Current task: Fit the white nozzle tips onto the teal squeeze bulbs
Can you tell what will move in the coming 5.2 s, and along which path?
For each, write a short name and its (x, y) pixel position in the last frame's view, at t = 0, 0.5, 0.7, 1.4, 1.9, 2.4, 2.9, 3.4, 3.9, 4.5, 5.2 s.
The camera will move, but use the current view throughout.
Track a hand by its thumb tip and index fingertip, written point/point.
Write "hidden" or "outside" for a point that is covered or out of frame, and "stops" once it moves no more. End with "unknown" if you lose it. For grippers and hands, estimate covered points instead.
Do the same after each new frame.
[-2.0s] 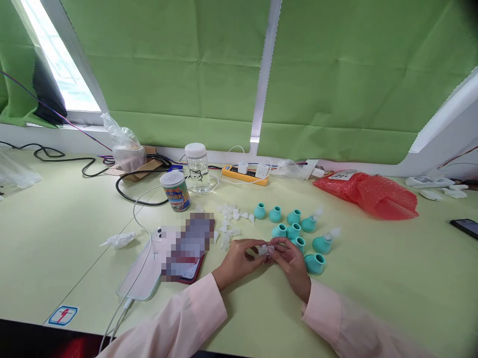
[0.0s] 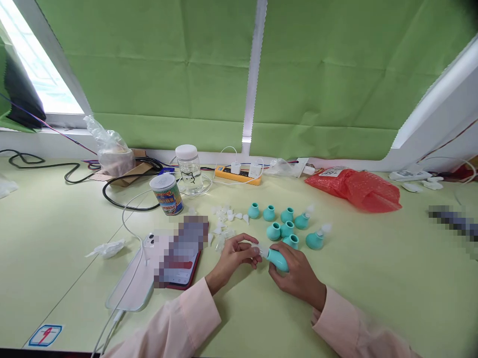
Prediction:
teal squeeze bulb: (278, 261) (277, 262) (277, 263) (277, 262) (278, 269) (283, 268) (291, 261) (288, 265) (288, 266) stops
clear plastic nozzle connector: (261, 252) (263, 253) (263, 254) (264, 253) (267, 256) (272, 251) (277, 247) (273, 250) (274, 250) stops
white nozzle tip: hidden hidden hidden hidden hidden hidden (263, 234) (265, 241) (267, 244) (270, 246) (270, 247)
left hand: (258, 250)/(258, 244) (262, 253)/(262, 249) (263, 255)/(263, 250) (263, 253)/(265, 245) (230, 225)/(237, 214) (245, 226)/(249, 228) (264, 232)/(263, 230) (264, 240)/(264, 234) (265, 242)/(266, 240) (267, 243)/(273, 246) (270, 244)/(277, 247)
right hand: (274, 263)/(268, 252) (275, 262)/(270, 257) (271, 265)/(270, 263) (264, 273)/(271, 268) (268, 265)/(268, 266) (273, 264)/(272, 263) (277, 259)/(276, 249) (276, 263)/(275, 251) (277, 264)/(274, 253) (279, 259)/(274, 259) (277, 259)/(274, 260)

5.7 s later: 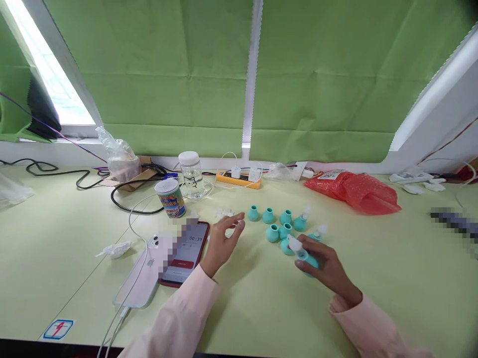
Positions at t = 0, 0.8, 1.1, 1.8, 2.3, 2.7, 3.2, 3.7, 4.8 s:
teal squeeze bulb: (308, 262) (321, 225) stops
clear plastic nozzle connector: (300, 253) (328, 221) (325, 219) stops
white nozzle tip: (294, 244) (333, 216) (329, 215) stops
clear plastic nozzle connector: hidden hidden hidden (268, 258) (261, 271) (264, 258) (265, 258) (267, 254) (262, 257)
left hand: (244, 224)/(248, 217) (237, 237)/(247, 227) (240, 238)/(247, 232) (250, 242)/(254, 235) (231, 236)/(233, 240) (260, 256)/(266, 255) (260, 260)/(264, 255) (262, 261)/(269, 256) (260, 252)/(263, 248)
right hand: (296, 262)/(295, 253) (324, 227)/(325, 218) (346, 224)/(360, 207) (265, 263)/(263, 256) (259, 276)/(258, 270) (262, 263)/(258, 255) (263, 261)/(260, 254) (266, 256)/(263, 253) (271, 263)/(273, 244)

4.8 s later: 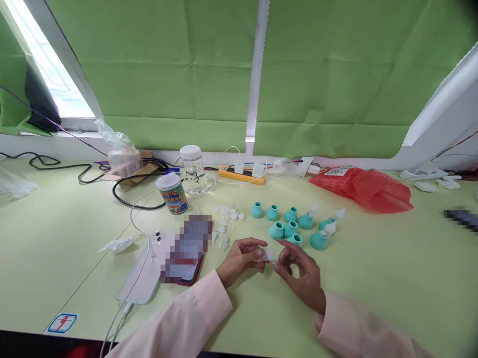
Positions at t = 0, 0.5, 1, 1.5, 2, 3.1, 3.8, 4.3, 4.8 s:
teal squeeze bulb: (295, 241) (294, 246) (285, 255) (285, 263) (287, 263) (284, 264) (284, 267) (283, 269) (286, 264)
clear plastic nozzle connector: (267, 256) (260, 244) (264, 253) (268, 257) (266, 255) (267, 261) (280, 255) (276, 259) (271, 253)
left hand: (265, 251)/(268, 246) (260, 247)/(262, 244) (265, 256)/(263, 253) (269, 260)/(270, 256) (267, 258)/(267, 255) (273, 269)/(277, 260) (224, 227)/(224, 223) (225, 231)/(229, 234) (260, 251)/(259, 241)
right hand: (277, 262)/(279, 243) (288, 245)/(291, 234) (281, 258)/(285, 253) (279, 266)/(277, 258) (279, 263)/(281, 258) (273, 276)/(278, 264) (274, 269)/(272, 265) (272, 271)/(273, 270) (273, 266)/(269, 256)

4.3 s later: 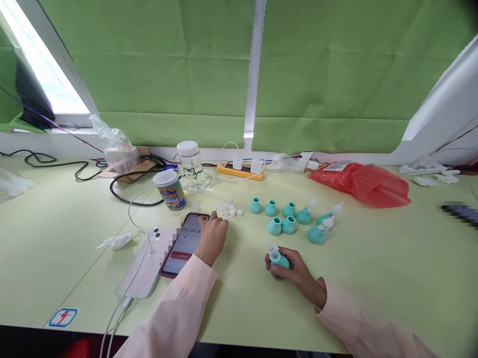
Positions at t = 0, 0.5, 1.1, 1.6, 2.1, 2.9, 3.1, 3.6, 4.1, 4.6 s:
teal squeeze bulb: (280, 264) (283, 258) (283, 261) (283, 261) (285, 266) (284, 259) (284, 260) (283, 263) (305, 242) (305, 241)
clear plastic nozzle connector: (273, 254) (269, 248) (268, 250) (269, 249) (270, 251) (269, 251) (269, 250) (268, 250) (296, 236) (305, 230)
white nozzle tip: hidden (256, 243) (260, 242) (262, 242) (262, 242) (263, 245) (262, 244) (261, 244) (289, 230) (306, 222)
left hand: (223, 227)/(227, 230) (257, 246)/(256, 237) (258, 243)/(259, 238) (259, 240)/(259, 238) (259, 239)/(263, 240) (261, 239)/(264, 246) (261, 240)/(265, 247) (261, 240)/(264, 252) (236, 217)/(241, 210) (221, 225)/(223, 220)
right hand: (269, 265)/(270, 264) (270, 260)/(267, 251) (270, 261)/(267, 249) (271, 259)/(267, 248) (272, 254)/(269, 260) (270, 258)/(268, 257) (271, 260)/(267, 250) (271, 256)/(269, 261) (293, 243)/(293, 234) (301, 236)/(307, 226)

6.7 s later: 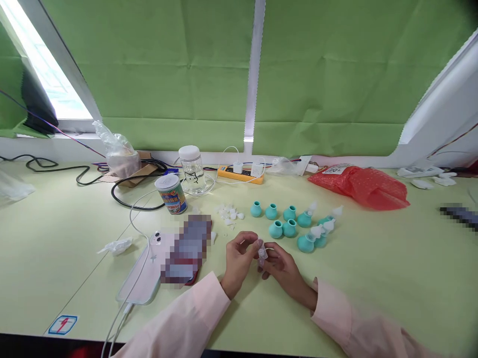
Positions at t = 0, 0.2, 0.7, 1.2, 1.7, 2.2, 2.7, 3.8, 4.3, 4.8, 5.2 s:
clear plastic nozzle connector: (262, 256) (267, 252) (270, 253) (270, 254) (271, 255) stops
left hand: (262, 241)/(259, 242) (262, 243)/(261, 243) (268, 252)/(266, 252) (268, 256)/(266, 248) (269, 258)/(271, 252) (270, 259)/(271, 253) (271, 257)/(270, 255) (273, 262)/(274, 255) (266, 253)/(273, 251) (263, 261)/(273, 255) (265, 266)/(275, 255)
right hand: (262, 259)/(260, 251) (267, 256)/(264, 246) (268, 258)/(265, 249) (269, 261)/(265, 249) (271, 260)/(266, 247) (271, 262)/(266, 249) (273, 261)/(267, 246) (273, 262)/(267, 247) (273, 259)/(267, 249) (273, 257)/(269, 259) (272, 257)/(269, 260)

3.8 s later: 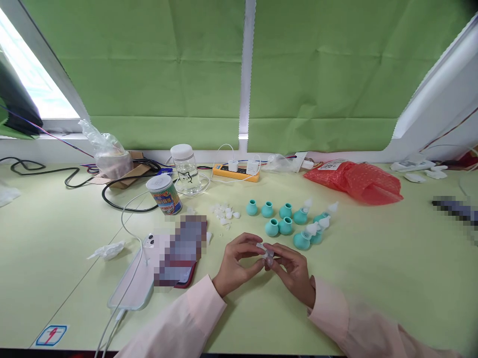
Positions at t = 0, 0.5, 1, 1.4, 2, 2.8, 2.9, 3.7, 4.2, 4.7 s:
teal squeeze bulb: (272, 228) (272, 228) (272, 228) (272, 228) (272, 228) (272, 228) (271, 230) (257, 256) (252, 253) (254, 255)
clear plastic nozzle connector: (268, 255) (268, 255) (267, 258) (266, 258) (267, 255) (288, 254) (288, 250) (278, 251) (270, 256) (270, 257)
left hand: (268, 262)/(270, 256) (261, 253)/(268, 251) (258, 261)/(268, 255) (260, 266)/(270, 255) (259, 260)/(273, 249) (275, 239)/(275, 221) (273, 238)/(274, 226) (276, 269)/(270, 258) (269, 267)/(263, 255) (267, 268)/(263, 259)
right hand: (269, 262)/(262, 247) (268, 259)/(263, 249) (268, 257)/(264, 259) (267, 257)/(265, 260) (270, 254)/(264, 254) (290, 256)/(285, 251) (291, 254)/(285, 247) (282, 254)/(283, 255) (274, 263)/(268, 255) (274, 265)/(263, 258)

